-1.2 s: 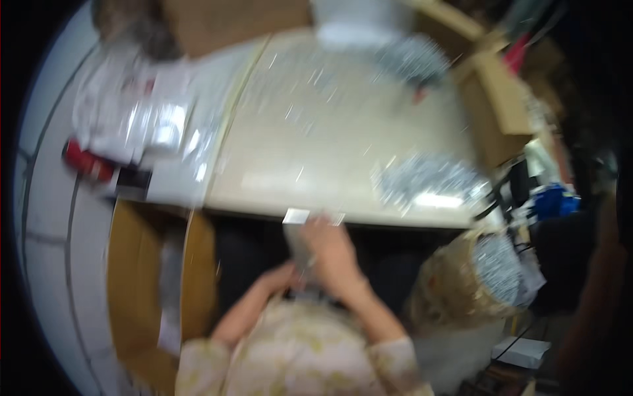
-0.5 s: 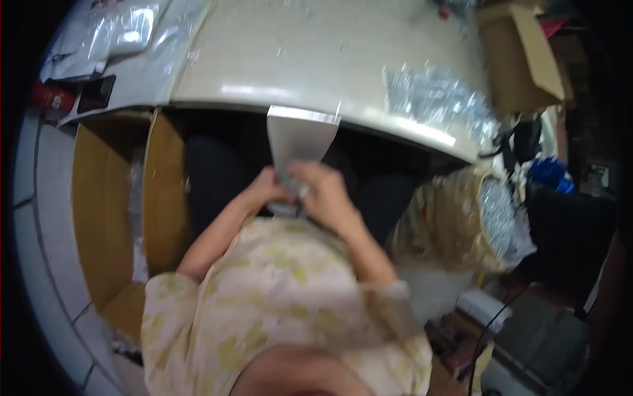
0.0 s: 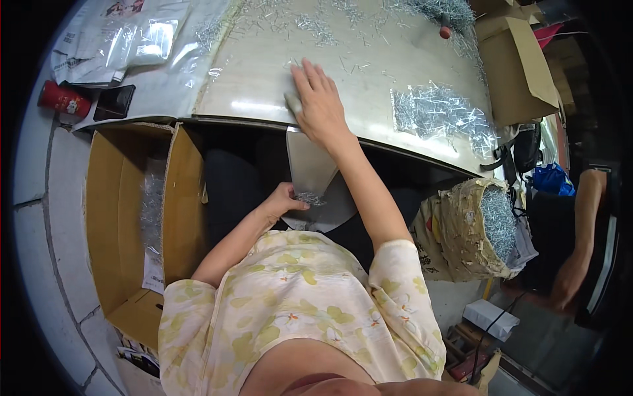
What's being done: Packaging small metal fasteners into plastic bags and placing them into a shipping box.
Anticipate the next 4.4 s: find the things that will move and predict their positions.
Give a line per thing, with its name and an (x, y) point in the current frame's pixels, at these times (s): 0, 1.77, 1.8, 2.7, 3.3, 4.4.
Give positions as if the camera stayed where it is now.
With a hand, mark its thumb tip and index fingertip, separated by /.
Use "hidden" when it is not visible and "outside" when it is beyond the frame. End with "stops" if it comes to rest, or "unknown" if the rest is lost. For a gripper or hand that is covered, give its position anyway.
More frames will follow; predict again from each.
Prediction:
small clear plastic bag: (306, 208) (306, 151) (305, 148) (280, 116) (293, 127) (303, 141)
left hand: (308, 210)/(314, 195) (303, 154)/(309, 132) (301, 150)/(306, 129) (273, 104)/(283, 94) (295, 115)/(307, 101) (257, 114)/(292, 104)
right hand: (296, 101)/(299, 71) (329, 138)/(329, 130) (329, 134)/(329, 126) (308, 97)/(311, 91) (316, 98)/(310, 92) (320, 130)/(321, 129)

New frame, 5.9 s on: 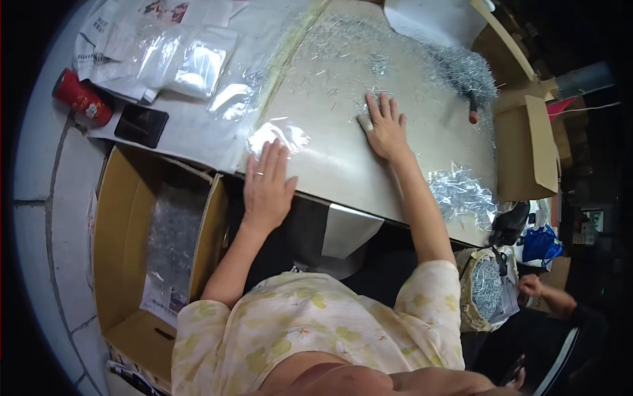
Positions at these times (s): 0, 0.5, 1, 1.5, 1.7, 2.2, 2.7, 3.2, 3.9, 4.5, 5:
small clear plastic bag: (278, 142) (287, 165) (281, 155) (284, 152) (283, 160) (329, 241) (326, 267) (322, 255) (320, 264) (328, 264) (324, 269)
bunch of small metal fasteners: (374, 107) (367, 131) (372, 127) (368, 128) (374, 140) (374, 159) (374, 159) (372, 155) (356, 188) (329, 253) (328, 261)
left hand: (291, 180)/(279, 151) (272, 162)/(260, 148) (275, 147)/(276, 147) (278, 146)/(279, 144) (278, 144)/(280, 141) (325, 230)/(327, 228) (313, 256)/(308, 250) (318, 243)/(318, 234) (301, 224)/(324, 242) (305, 229)/(336, 242) (327, 269)/(329, 256)
right hand: (357, 122)/(367, 101) (367, 111)/(387, 93) (417, 60)/(415, 59) (364, 111)/(374, 94) (359, 127)/(376, 108) (336, 231)/(338, 218) (349, 259)/(345, 253) (382, 172)/(377, 157) (356, 186)/(370, 165) (374, 248)/(371, 235) (345, 261)/(337, 248)

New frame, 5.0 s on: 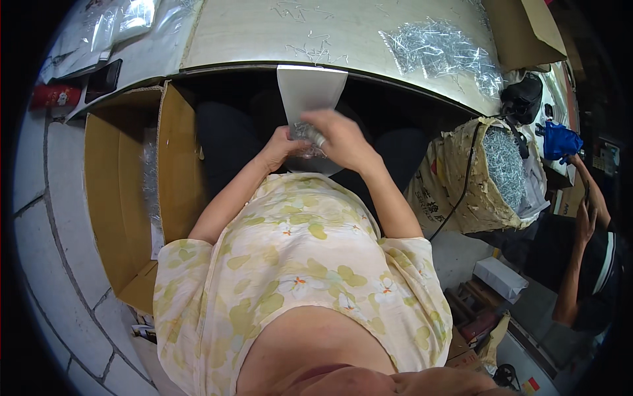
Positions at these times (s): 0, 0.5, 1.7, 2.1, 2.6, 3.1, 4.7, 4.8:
small clear plastic bag: (308, 151) (299, 156) (300, 157) (307, 159) (297, 101) (274, 98) (259, 83) (261, 82)
left hand: (309, 150)/(312, 137) (308, 147)/(311, 138) (309, 151)/(311, 137) (304, 134)/(317, 147) (287, 100)/(298, 81) (271, 86)/(280, 79) (259, 71)/(280, 59) (258, 72)/(281, 60)
right hand: (321, 131)/(307, 117) (305, 140)/(300, 129) (308, 134)/(300, 125) (322, 119)/(318, 107) (314, 103)/(316, 95) (298, 96)/(294, 69) (282, 80)/(286, 76) (279, 83)/(281, 82)

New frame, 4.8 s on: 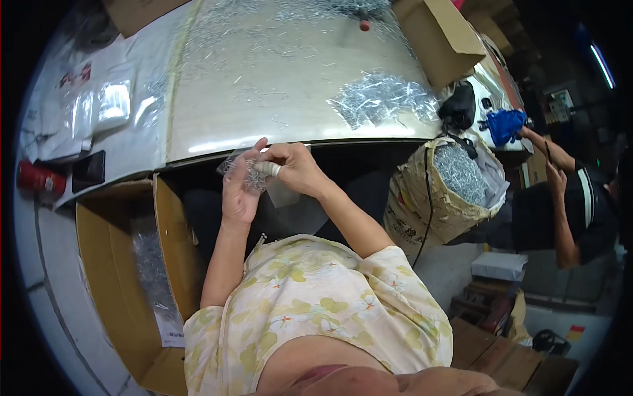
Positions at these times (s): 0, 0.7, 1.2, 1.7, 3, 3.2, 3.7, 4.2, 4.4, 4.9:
small clear plastic bag: (245, 170) (347, 106) stops
left hand: (239, 161)/(255, 146) (275, 124)/(271, 101) (247, 127)/(248, 107) (247, 127)/(251, 111) (243, 119)/(244, 104) (240, 120)/(242, 105) (240, 116)/(242, 104) (237, 120)/(240, 103) (251, 113)/(255, 101) (201, 137)/(183, 121)
right hand: (258, 168)/(259, 166) (332, 112)/(333, 91) (371, 53)/(381, 44) (349, 44)/(366, 39) (265, 80)/(282, 58) (263, 87)/(279, 63) (259, 87)/(276, 65) (266, 88)/(271, 70) (265, 85)/(263, 63) (272, 94)/(274, 71)

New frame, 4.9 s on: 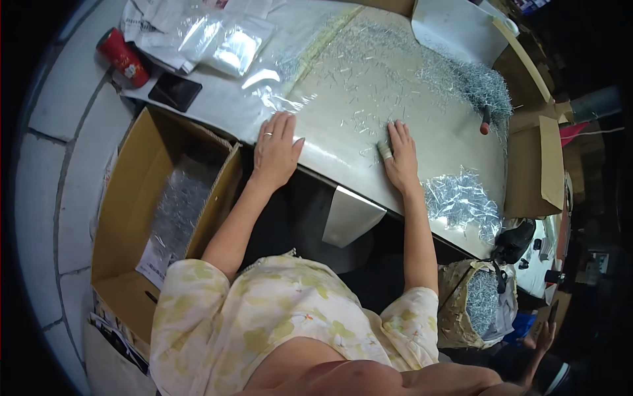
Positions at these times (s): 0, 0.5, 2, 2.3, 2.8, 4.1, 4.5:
small clear plastic bag: (284, 103) (292, 118) (327, 241) (320, 250) (328, 252) (325, 250) (325, 248)
left hand: (301, 140)/(294, 116) (275, 116)/(266, 116) (327, 227)/(328, 217) (304, 205)/(317, 226) (320, 217)/(345, 231) (324, 252)/(333, 240) (326, 251)/(334, 240)
right hand: (381, 143)/(393, 123) (376, 144)/(395, 125) (394, 155)/(404, 143) (355, 192)/(357, 170) (369, 244)/(368, 228) (376, 129)/(378, 114) (356, 162)/(357, 141)

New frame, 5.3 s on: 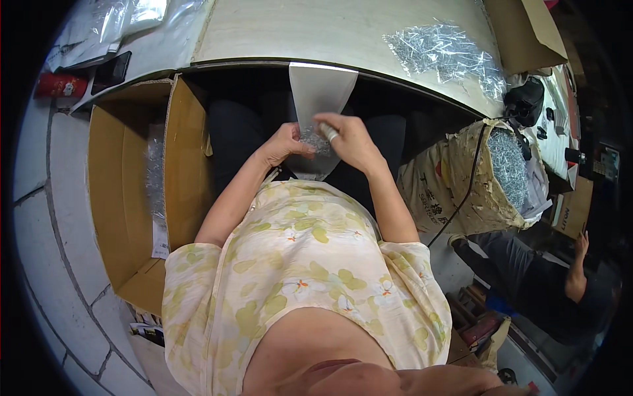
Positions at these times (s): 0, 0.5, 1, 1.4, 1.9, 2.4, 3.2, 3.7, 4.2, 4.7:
small clear plastic bag: (314, 151) (308, 156) (321, 135) (316, 116) (321, 94) (323, 87) (332, 90) (411, 41) (423, 38) (423, 38)
small clear plastic bag: hidden hidden hidden hidden hidden hidden hidden hidden (184, 15) (237, 32)
left hand: (314, 150)/(318, 135) (309, 148)/(312, 143) (310, 111)/(320, 117) (292, 84)/(304, 80) (296, 95)/(301, 81) (296, 87)/(296, 74) (295, 95)/(302, 88) (276, 93)/(286, 92) (216, 34)/(196, 17) (220, 35)/(207, 30)
right hand: (326, 133)/(316, 122) (308, 137)/(305, 130) (321, 128)/(322, 120) (314, 110)/(319, 105) (324, 78)/(328, 76) (332, 83)/(333, 80) (332, 83)/(333, 80) (410, 53)/(410, 26) outside outside

